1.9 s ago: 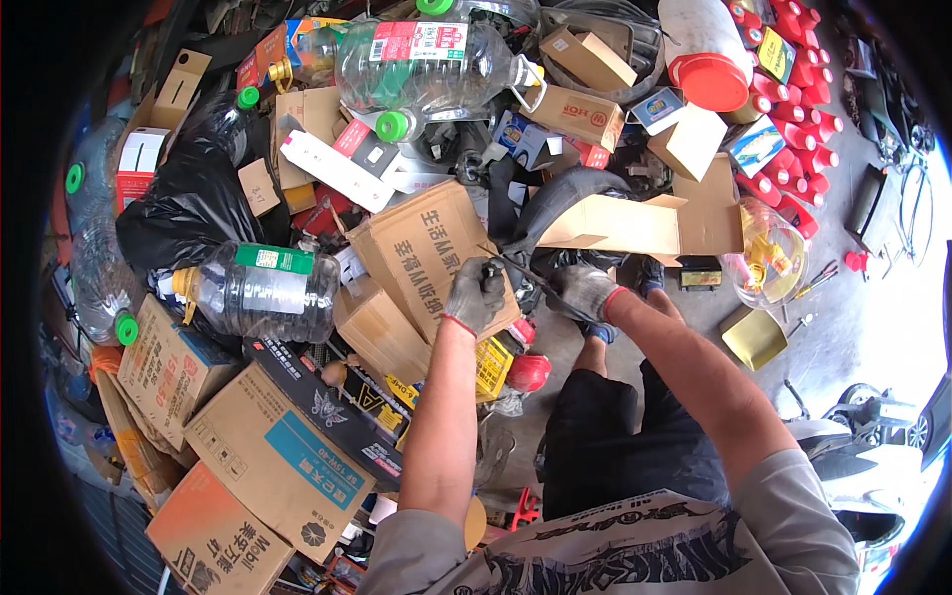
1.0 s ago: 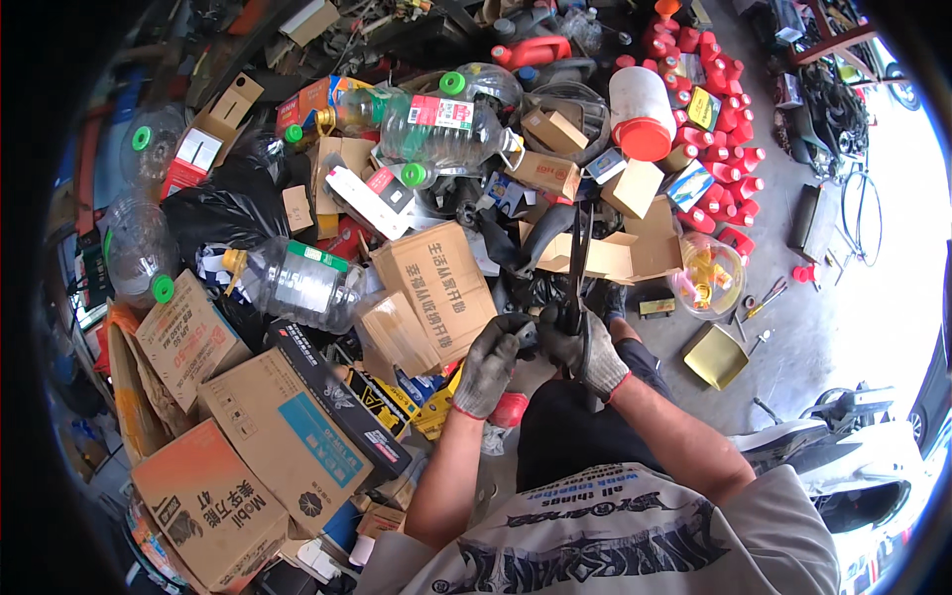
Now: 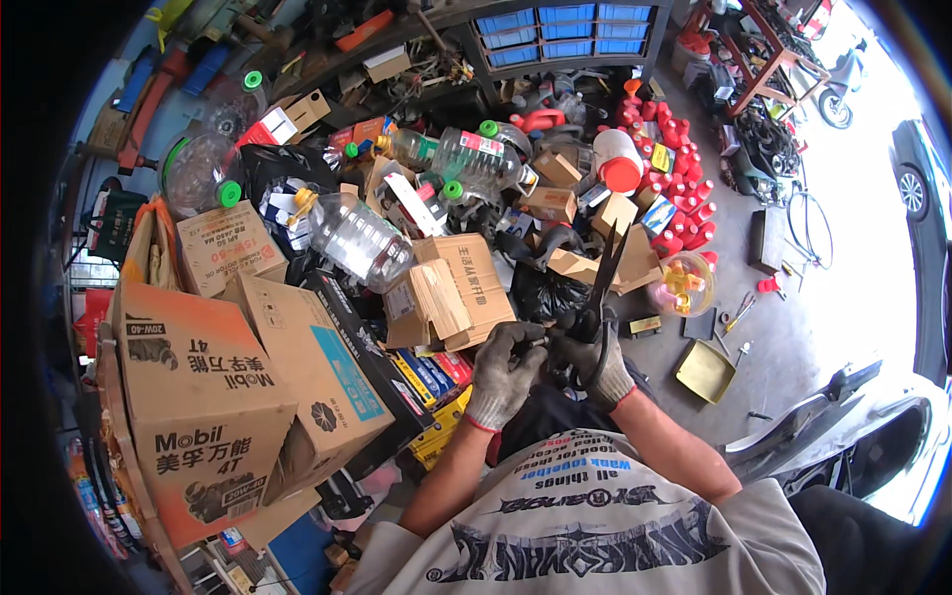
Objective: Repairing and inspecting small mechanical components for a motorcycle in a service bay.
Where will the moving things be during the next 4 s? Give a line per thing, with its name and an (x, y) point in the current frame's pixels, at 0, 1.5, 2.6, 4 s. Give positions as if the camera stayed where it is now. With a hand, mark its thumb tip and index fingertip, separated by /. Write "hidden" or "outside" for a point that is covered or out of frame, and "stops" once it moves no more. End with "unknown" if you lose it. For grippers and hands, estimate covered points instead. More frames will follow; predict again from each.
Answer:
large black scissors: (601, 286) (646, 274) (638, 288) (666, 341)
small metal valve part: (531, 344) (575, 338) (573, 345) hidden
left hand: (542, 354)/(537, 334) (583, 344)/(579, 334) (576, 349)/(577, 342) (615, 386)/(619, 398)
right hand: (553, 332)/(553, 339) (609, 341)/(614, 321) (597, 343)/(602, 328) (631, 380)/(644, 362)

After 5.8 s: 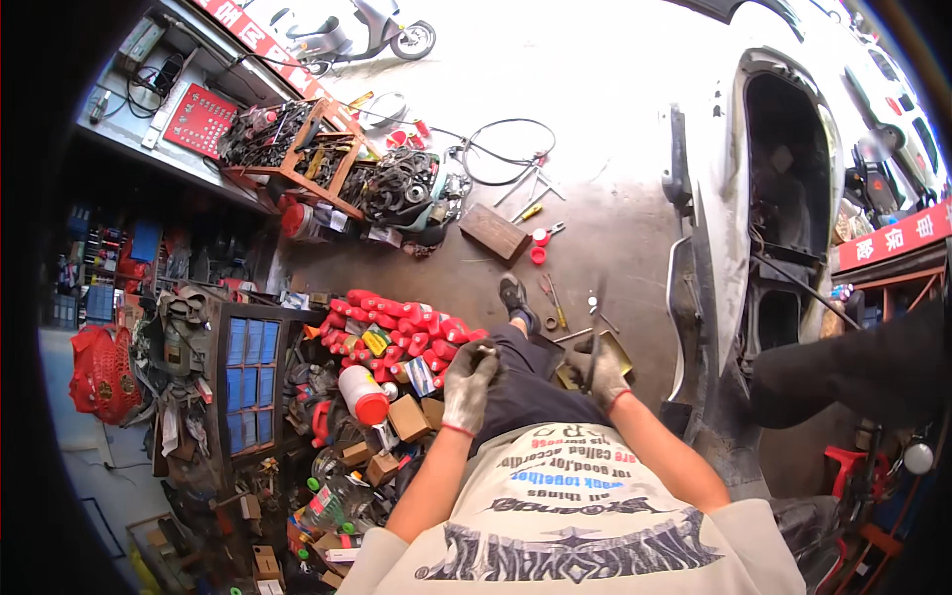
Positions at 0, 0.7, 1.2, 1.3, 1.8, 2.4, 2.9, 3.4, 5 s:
large black scissors: (598, 327) (575, 215) (600, 201) (602, 194) (647, 204) (518, 281) (522, 266) (563, 283) (565, 281)
small metal valve part: (486, 353) (455, 181) (464, 135) (460, 128) (541, 101) (618, 92) (615, 132) (594, 222) (626, 221)
left hand: (490, 363)/(491, 356) (460, 184)/(460, 175) (470, 137)/(470, 134) (465, 131)/(465, 131) (542, 97)/(541, 105) (620, 88)/(616, 98) (616, 129)/(618, 135) (594, 220)/(599, 225) (621, 218)/(631, 222)
right hand: (565, 362)/(568, 357) (553, 226)/(558, 229) (589, 197)/(589, 200) (588, 188)/(590, 195) (634, 217)/(642, 228) (512, 288)/(505, 302) (510, 268)/(509, 280) (550, 287)/(551, 293) (631, 252)/(639, 254)

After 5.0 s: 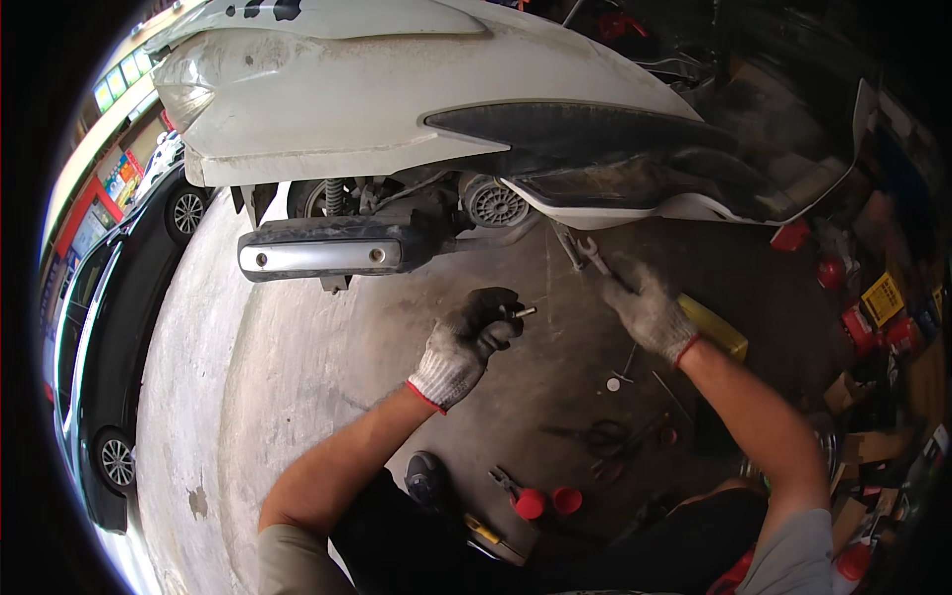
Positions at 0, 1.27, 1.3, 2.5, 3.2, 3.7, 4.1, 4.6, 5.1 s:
small metal valve part: (513, 314) (536, 336) (530, 335) (539, 325) (542, 364) (561, 358) (568, 362) (571, 357) (570, 355)
small T-handle wrench: (628, 361) (628, 361) (628, 361) (553, 343) (558, 341) (587, 302) (592, 309) (578, 314) (569, 313)
left hand: (508, 328)/(516, 301) (520, 318)/(542, 326) (515, 316)/(539, 324) (544, 335)/(543, 314) (544, 348)/(553, 355) (574, 377)/(568, 346) (583, 383)/(566, 347) (575, 372)/(572, 349) (580, 379)/(570, 346)
right hand: (606, 279)/(602, 263) (593, 360)/(589, 354) (600, 356)/(595, 351) (578, 398)/(563, 397) (582, 370)/(582, 357) (588, 342)/(574, 364) (585, 364)/(586, 367) (581, 369)/(590, 355) (586, 367)/(595, 353)

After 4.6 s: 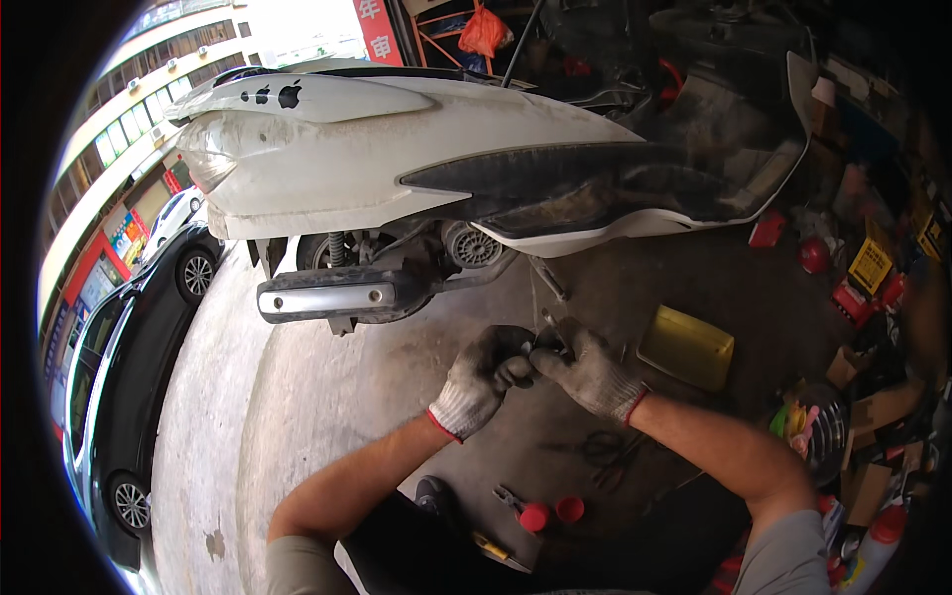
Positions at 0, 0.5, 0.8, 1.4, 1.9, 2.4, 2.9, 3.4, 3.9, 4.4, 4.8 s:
small T-handle wrench: (556, 333) (548, 331) (551, 335) (557, 339) (557, 341) (553, 348) (553, 360) (555, 358) (557, 357) (566, 344) (562, 351)

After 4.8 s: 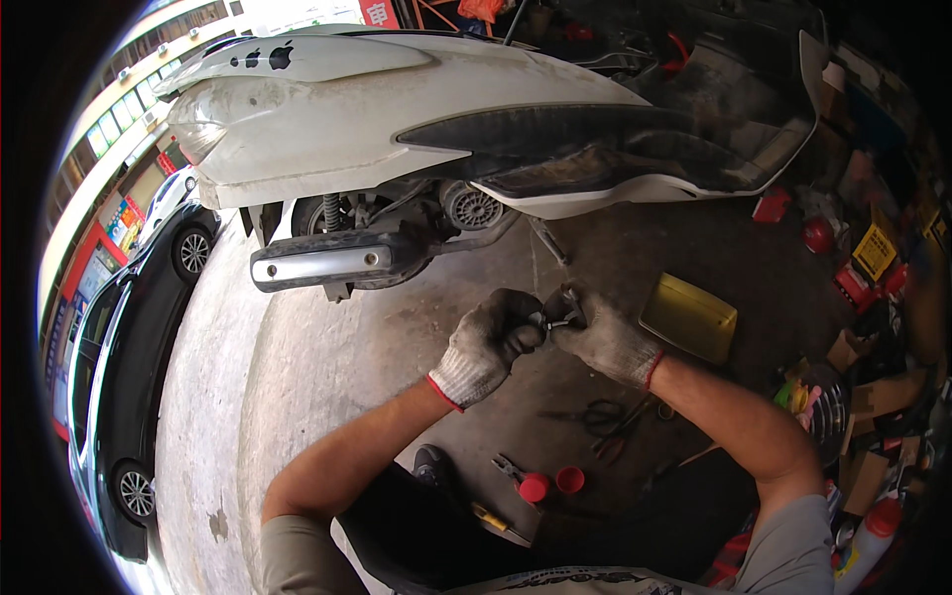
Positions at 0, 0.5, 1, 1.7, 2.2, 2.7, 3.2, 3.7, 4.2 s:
small metal valve part: (535, 320) (535, 320) (531, 315) (539, 319) (548, 321) (544, 318) (523, 326) (522, 318) (516, 323)
small T-handle wrench: (567, 312) (566, 313) (562, 317) (575, 310) (580, 300) (575, 313) (561, 326) (556, 335) (548, 329)
left hand: (536, 331)/(535, 313) (530, 330)/(534, 310) (524, 324)/(530, 305) (532, 331)/(537, 306) (552, 350)/(546, 303) (539, 340)/(539, 302) (532, 317)/(540, 312) (530, 309)/(530, 318) (515, 299)/(527, 321)
right hand: (548, 326)/(554, 318) (548, 332)/(553, 321) (545, 332)/(553, 312) (554, 328)/(552, 316) (560, 333)/(556, 308) (550, 331)/(546, 324) (532, 335)/(540, 358) (527, 344)/(536, 356) (524, 335)/(524, 359)

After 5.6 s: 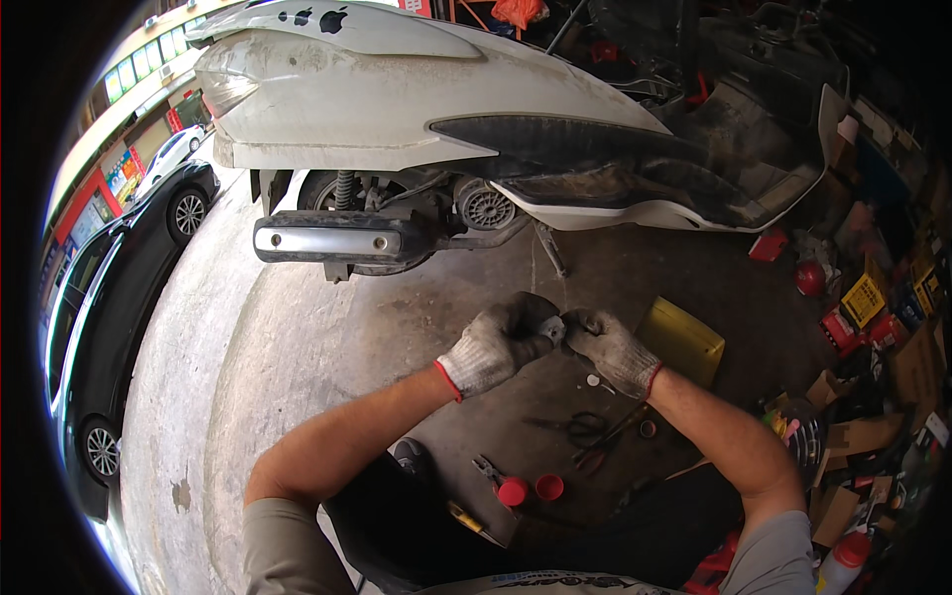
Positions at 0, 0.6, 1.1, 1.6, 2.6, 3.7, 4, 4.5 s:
left hand: (549, 345)/(554, 314) (548, 350)/(553, 328) (533, 339)/(545, 309) (540, 339)/(547, 310) (544, 330)/(547, 329) (550, 333)/(547, 340) stops
right hand: (563, 327)/(557, 338) (563, 328)/(553, 328) (565, 327)/(559, 334) (570, 331)/(576, 330) (560, 335)/(568, 320) (568, 332)/(572, 319) (565, 332)/(569, 322) (565, 338)/(567, 327)

